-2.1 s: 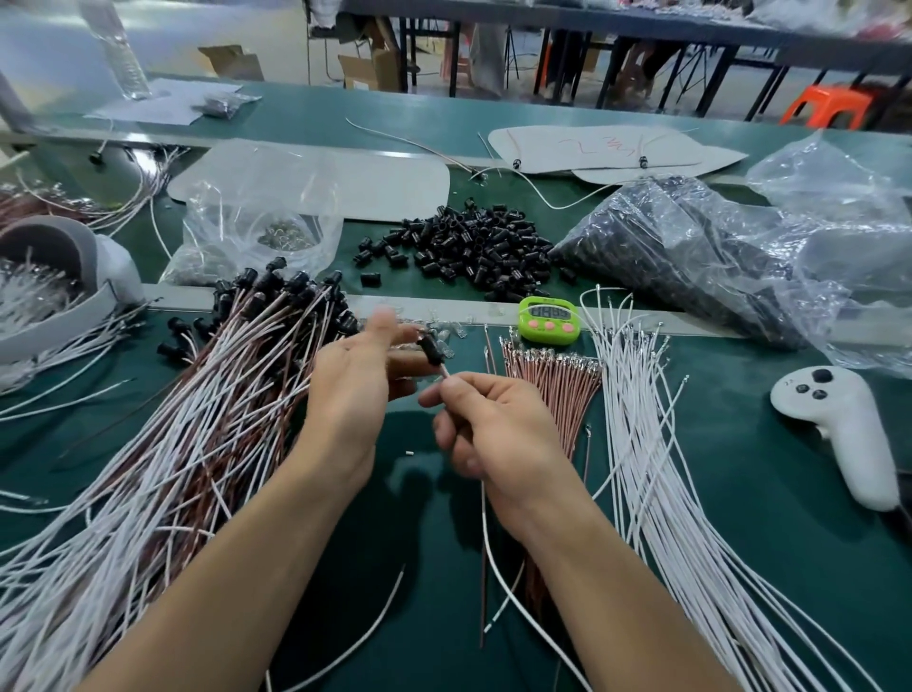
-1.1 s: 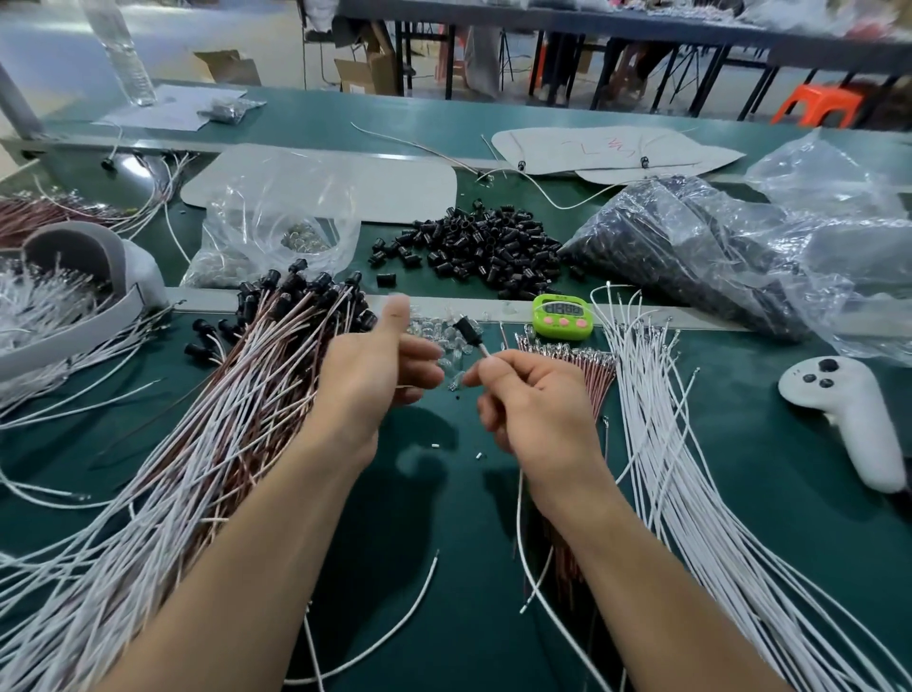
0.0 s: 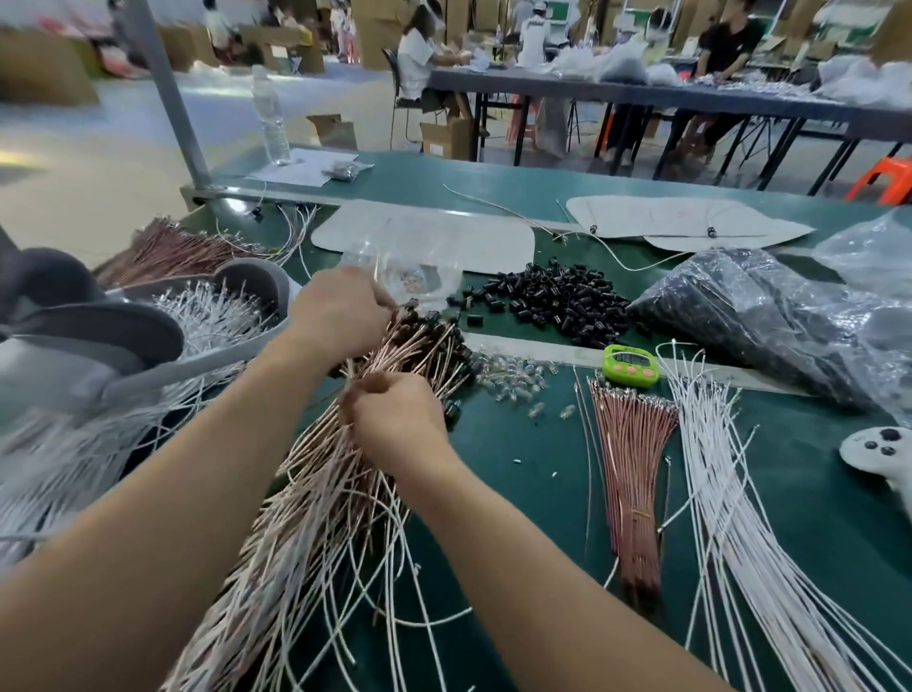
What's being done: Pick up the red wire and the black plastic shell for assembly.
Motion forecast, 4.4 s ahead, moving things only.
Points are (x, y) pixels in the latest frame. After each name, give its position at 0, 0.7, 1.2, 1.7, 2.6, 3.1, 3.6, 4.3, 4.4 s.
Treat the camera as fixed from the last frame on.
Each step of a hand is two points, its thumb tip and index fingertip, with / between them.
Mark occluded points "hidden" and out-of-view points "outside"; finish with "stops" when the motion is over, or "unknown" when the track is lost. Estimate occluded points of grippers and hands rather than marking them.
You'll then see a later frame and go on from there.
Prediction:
red wire: hidden hidden (633, 341) (636, 346) (624, 341) (639, 337) (645, 351) (662, 350) (662, 352)
black plastic shell: hidden hidden hidden hidden hidden (582, 326) (532, 390) (535, 398) (539, 399)
left hand: (379, 319)/(394, 319) (539, 364)/(536, 368) (590, 403)/(605, 406) (561, 315)/(565, 318) (588, 332)/(596, 323) (586, 337)/(584, 327) (537, 396)/(548, 392) (552, 412)/(549, 390) (555, 413)/(552, 391)
right hand: (354, 401)/(336, 409) (578, 443)/(583, 432) (611, 365)/(602, 378) (591, 358)/(587, 370) (576, 393)/(574, 382) (580, 388)/(579, 378) (594, 369)/(595, 369) stops

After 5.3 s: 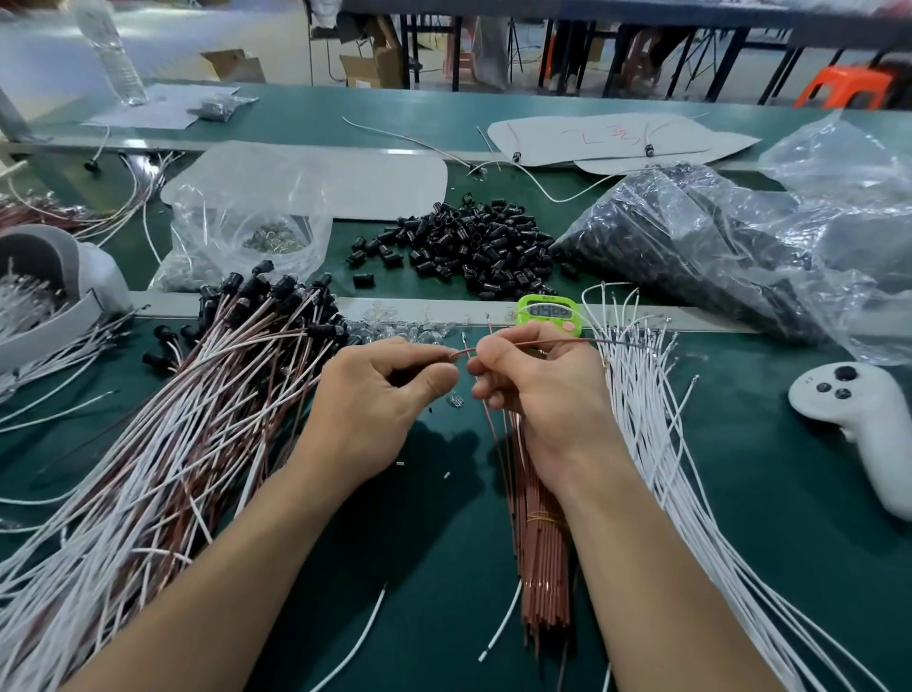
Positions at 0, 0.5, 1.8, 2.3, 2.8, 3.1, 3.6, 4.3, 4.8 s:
red wire: (563, 340) (562, 336) (469, 408) (426, 493) (371, 494) hidden hidden hidden hidden
black plastic shell: (439, 364) (441, 376) (563, 337) (461, 377) (454, 376) (443, 374) (436, 372) (441, 368) (451, 380)
left hand: (452, 367)/(458, 351) (460, 384)/(463, 365) (404, 445)/(399, 447) (461, 400)/(465, 382) (450, 390)/(453, 370) (452, 390)/(462, 363) (456, 383)/(464, 359) (459, 382)/(453, 367) (468, 394)/(462, 378)
right hand: (479, 347)/(488, 350) (463, 368)/(464, 373) (574, 318)/(563, 326) (454, 351)/(447, 353) (461, 354)/(460, 347) (449, 353)/(457, 353) (447, 358)/(452, 359) (583, 442)/(657, 466) (591, 467)/(615, 475)

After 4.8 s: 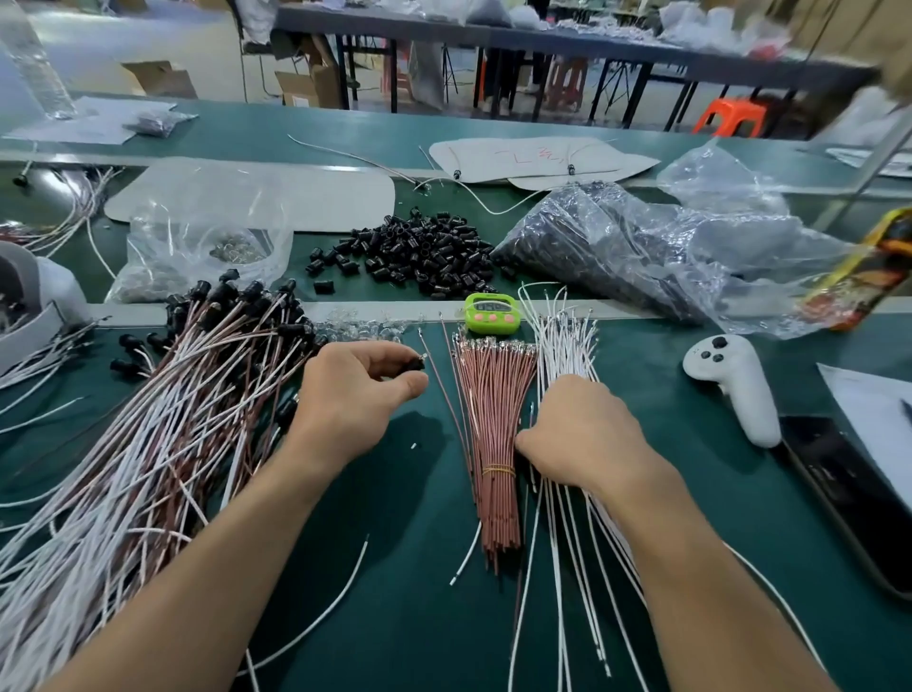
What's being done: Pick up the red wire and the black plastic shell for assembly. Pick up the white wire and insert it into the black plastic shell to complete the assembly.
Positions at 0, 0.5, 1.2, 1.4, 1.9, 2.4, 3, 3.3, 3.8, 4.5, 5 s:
red wire: hidden hidden hidden hidden hidden hidden hidden hidden hidden (346, 422) (376, 432)
black plastic shell: (413, 365) (416, 367) (401, 364) (403, 366) (410, 366) (407, 369) (394, 344) (388, 333) (350, 312) (316, 296) (354, 316)
white wire: hidden (511, 334) (520, 292) (523, 296) (532, 305) (532, 308) (481, 308) (474, 291) (440, 286) (436, 359) (415, 378)
left hand: (428, 377)/(422, 362) (432, 378)/(427, 367) (420, 378)/(409, 363) (421, 380)/(411, 363) (426, 380)/(420, 352) (429, 381)/(420, 355) (418, 358)/(406, 345) (402, 351)/(403, 342) (359, 323)/(369, 322) (320, 299)/(325, 298) (369, 325)/(364, 320)
right hand: (533, 430)/(551, 433) (534, 371)/(521, 365) (466, 322)/(465, 314) (459, 323)/(459, 320) (457, 327)/(461, 326) (452, 333)/(455, 335) (418, 376)/(410, 368) (383, 372)/(398, 400) (412, 394)/(408, 368) (490, 379)/(510, 405) (429, 376)/(448, 298)

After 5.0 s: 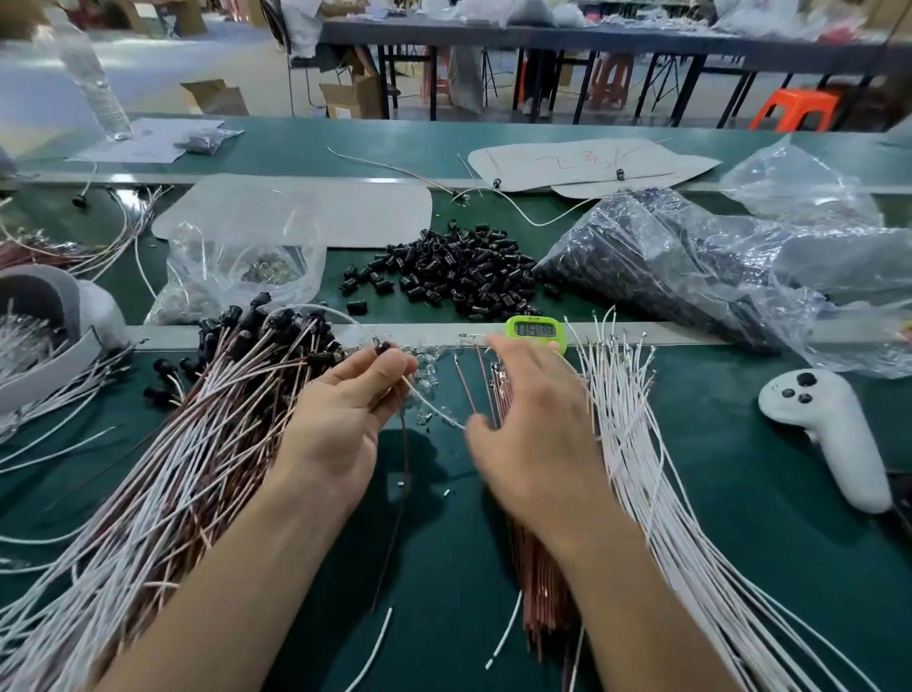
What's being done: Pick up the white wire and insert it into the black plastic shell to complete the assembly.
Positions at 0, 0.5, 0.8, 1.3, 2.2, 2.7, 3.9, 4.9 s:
red wire: (406, 478) (401, 482) (408, 484) (410, 502) (420, 490) (415, 493) (409, 514) (403, 510)
black plastic shell: (385, 348) (365, 345) (393, 350) (424, 365) (422, 358) (424, 359) (451, 381) (456, 386)
white wire: (449, 418) (438, 402) (428, 415) (464, 489) (535, 510) (482, 522) (507, 604) (510, 619)
left hand: (400, 359)/(395, 352) (383, 351)/(382, 348) (413, 365)/(411, 356) (445, 384)/(433, 364) (440, 378)/(437, 361) (436, 377)/(441, 360) (474, 406)/(465, 370) (469, 407)/(465, 370)
right hand: (465, 414)/(487, 327) (443, 405)/(436, 419) (428, 423)/(428, 397) (423, 412)/(414, 433) (426, 397)/(419, 389) (421, 421)/(419, 399) (443, 427)/(450, 429) (430, 402)/(425, 392)

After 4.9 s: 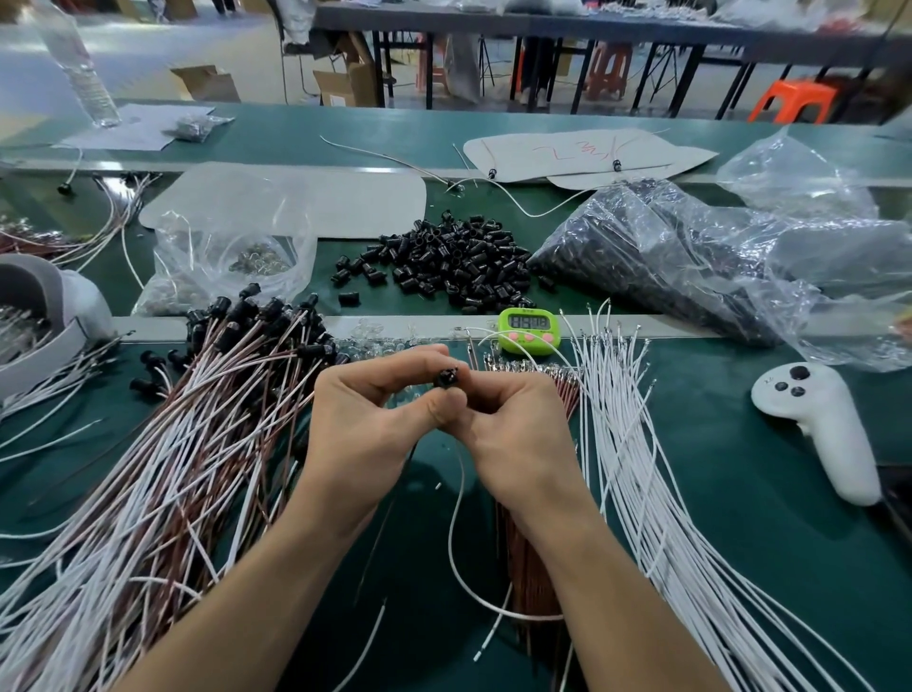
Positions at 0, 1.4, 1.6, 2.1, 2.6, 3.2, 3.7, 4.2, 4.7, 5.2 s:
red wire: (392, 502) (408, 483) (408, 486) (433, 497) (439, 499) (428, 503) (413, 514) (407, 516) (404, 529) (412, 538)
black plastic shell: (446, 378) (428, 385) (428, 386) (429, 385) (428, 392) (423, 392) (409, 395) (423, 411) (432, 434) (441, 443)
white wire: (499, 611) (493, 606) (492, 605) (489, 624) (498, 623) (499, 631) (504, 626) (499, 624) (490, 627) (488, 630)
left hand: (459, 399)/(455, 362) (431, 364)/(436, 357) (430, 364)/(434, 357) (422, 364)/(425, 355) (424, 370)/(429, 361) (424, 375)/(426, 368) (406, 366)/(410, 370) (430, 385)/(433, 381) (447, 408)/(452, 402) (456, 416)/(454, 409)
right hand: (420, 394)/(415, 384) (421, 400)/(412, 401) (419, 401)/(416, 385) (415, 404)/(414, 394) (419, 412)/(421, 397) (426, 405)/(413, 406) (453, 399)/(435, 387) (465, 373)/(461, 364) (461, 387)/(463, 385) (456, 392)/(460, 391)

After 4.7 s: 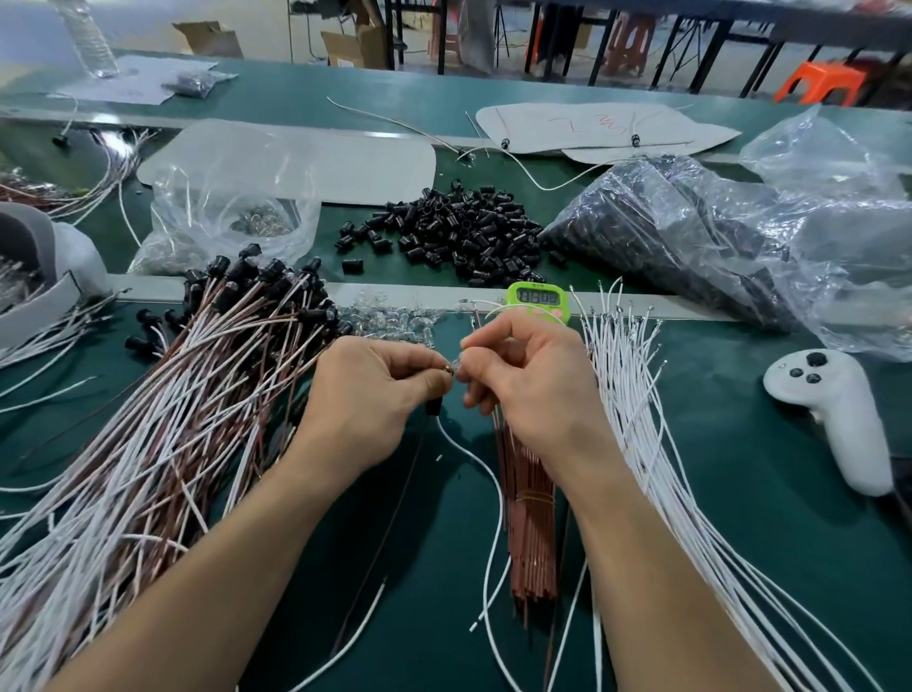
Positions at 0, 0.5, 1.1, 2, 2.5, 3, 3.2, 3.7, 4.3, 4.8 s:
red wire: (402, 499) (409, 509) (405, 516) (401, 506) (404, 504) (393, 511) (392, 520) (422, 519) (425, 512) (428, 513)
black plastic shell: (433, 405) (443, 414) (441, 424) (435, 414) (439, 416) (435, 418) (436, 420) (444, 422) (437, 407) (440, 405)
small clear bulb: (455, 367) (458, 370) (461, 381) (478, 363) (465, 377) hidden hidden hidden (452, 351) (453, 352)
left hand: (450, 379)/(455, 373) (459, 388)/(457, 380) (461, 399)/(464, 391) (457, 385)/(455, 372) (462, 387)/(458, 377) (459, 387)/(460, 373) (460, 384)/(461, 371) (454, 379)/(462, 381) (445, 367)/(453, 357) (447, 365)/(452, 355)
right hand: (465, 358)/(468, 356) (460, 363)/(464, 362) (460, 382)/(464, 394) (479, 364)/(481, 345) (467, 368)/(470, 368) (459, 367)/(464, 369) (456, 365)/(460, 370) (450, 361)/(459, 361) (438, 388)/(443, 384) (445, 378)/(451, 377)

